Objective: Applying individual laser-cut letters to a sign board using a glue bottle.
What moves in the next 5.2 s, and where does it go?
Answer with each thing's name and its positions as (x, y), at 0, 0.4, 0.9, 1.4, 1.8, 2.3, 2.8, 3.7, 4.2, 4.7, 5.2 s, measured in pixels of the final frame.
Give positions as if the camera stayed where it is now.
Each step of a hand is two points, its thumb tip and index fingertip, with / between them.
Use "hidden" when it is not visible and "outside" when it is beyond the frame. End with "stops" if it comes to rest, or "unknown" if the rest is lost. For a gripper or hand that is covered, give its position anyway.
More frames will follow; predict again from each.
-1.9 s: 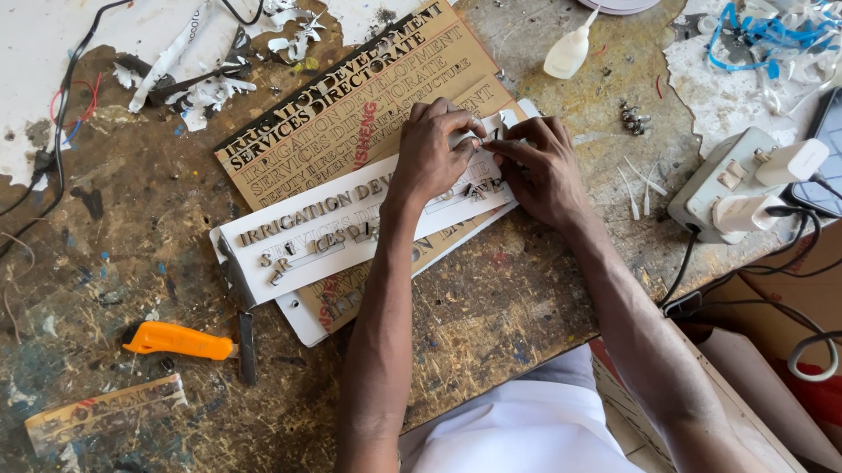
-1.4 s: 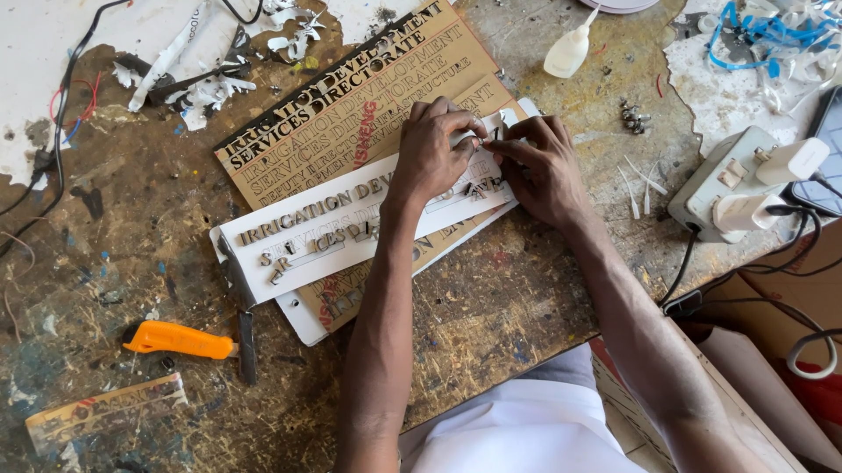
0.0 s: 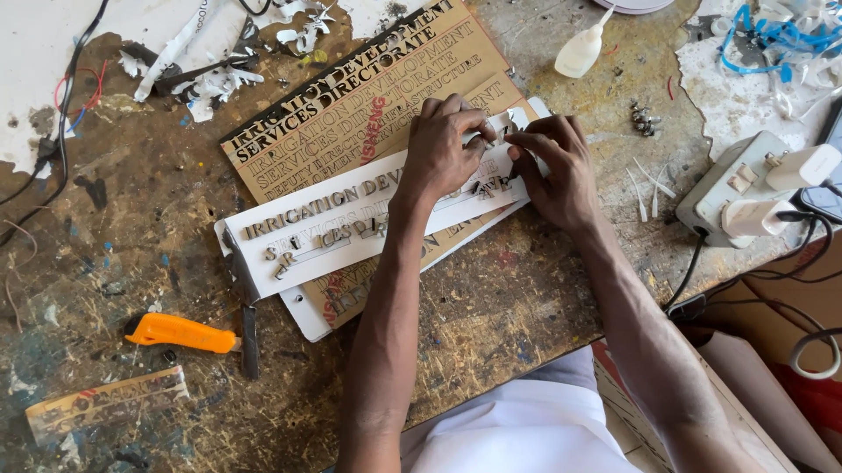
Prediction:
small white glue bottle with thin nozzle: (579, 51) (579, 51) (579, 51) (579, 51) (579, 51) (579, 51) (580, 49) (600, 68) (586, 78) (583, 83) (580, 85)
right hand: (514, 146)/(508, 136) (542, 120)/(533, 117) (569, 83)/(574, 82) (520, 132)/(509, 125) (538, 129)/(529, 129) (528, 127)/(520, 125) (568, 64)/(608, 19) (601, 47)/(604, 67) (582, 56)/(588, 77) (574, 61)/(583, 83) (569, 63)/(582, 88)

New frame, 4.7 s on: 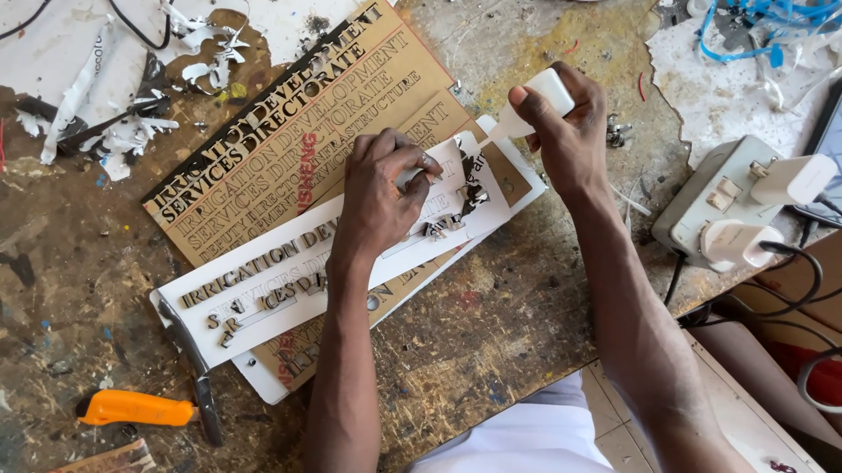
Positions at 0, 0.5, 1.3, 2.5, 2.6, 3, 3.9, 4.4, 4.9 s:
small white glue bottle with thin nozzle: (534, 105) (530, 110) (526, 110) (527, 110) (525, 110) (522, 109) (520, 107) (518, 110) (526, 105)
right hand: (516, 92)/(532, 110) (510, 94)/(531, 117) (504, 98)/(523, 115) (504, 97)/(519, 110) (502, 98)/(518, 111) (503, 95)/(521, 116) (501, 96)/(523, 117) (499, 98)/(519, 116) (506, 92)/(526, 115)

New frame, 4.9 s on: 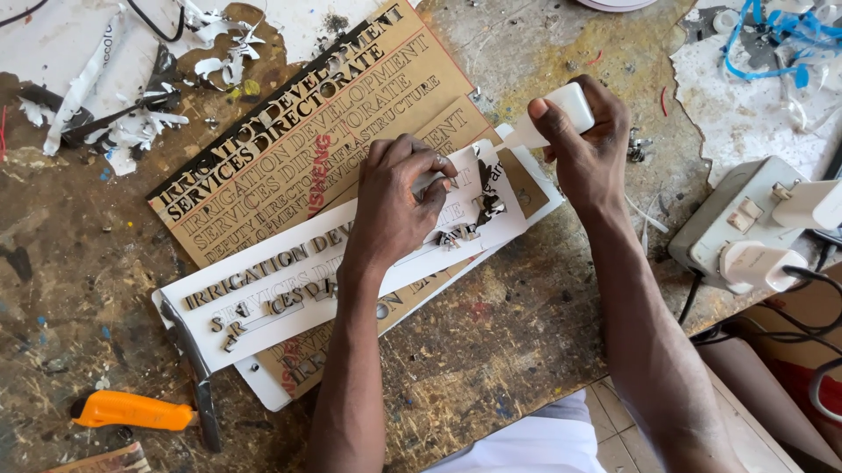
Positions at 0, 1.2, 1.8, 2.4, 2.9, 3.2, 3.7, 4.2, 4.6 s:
small white glue bottle with thin nozzle: (553, 117) (573, 108) (566, 79) (551, 84) stops
right hand: (532, 103)/(549, 126) (566, 90)/(570, 100) (548, 90)/(575, 63) (536, 161)/(525, 147) (485, 215)/(481, 192) (484, 197)/(483, 177) (472, 186)/(470, 168) stops

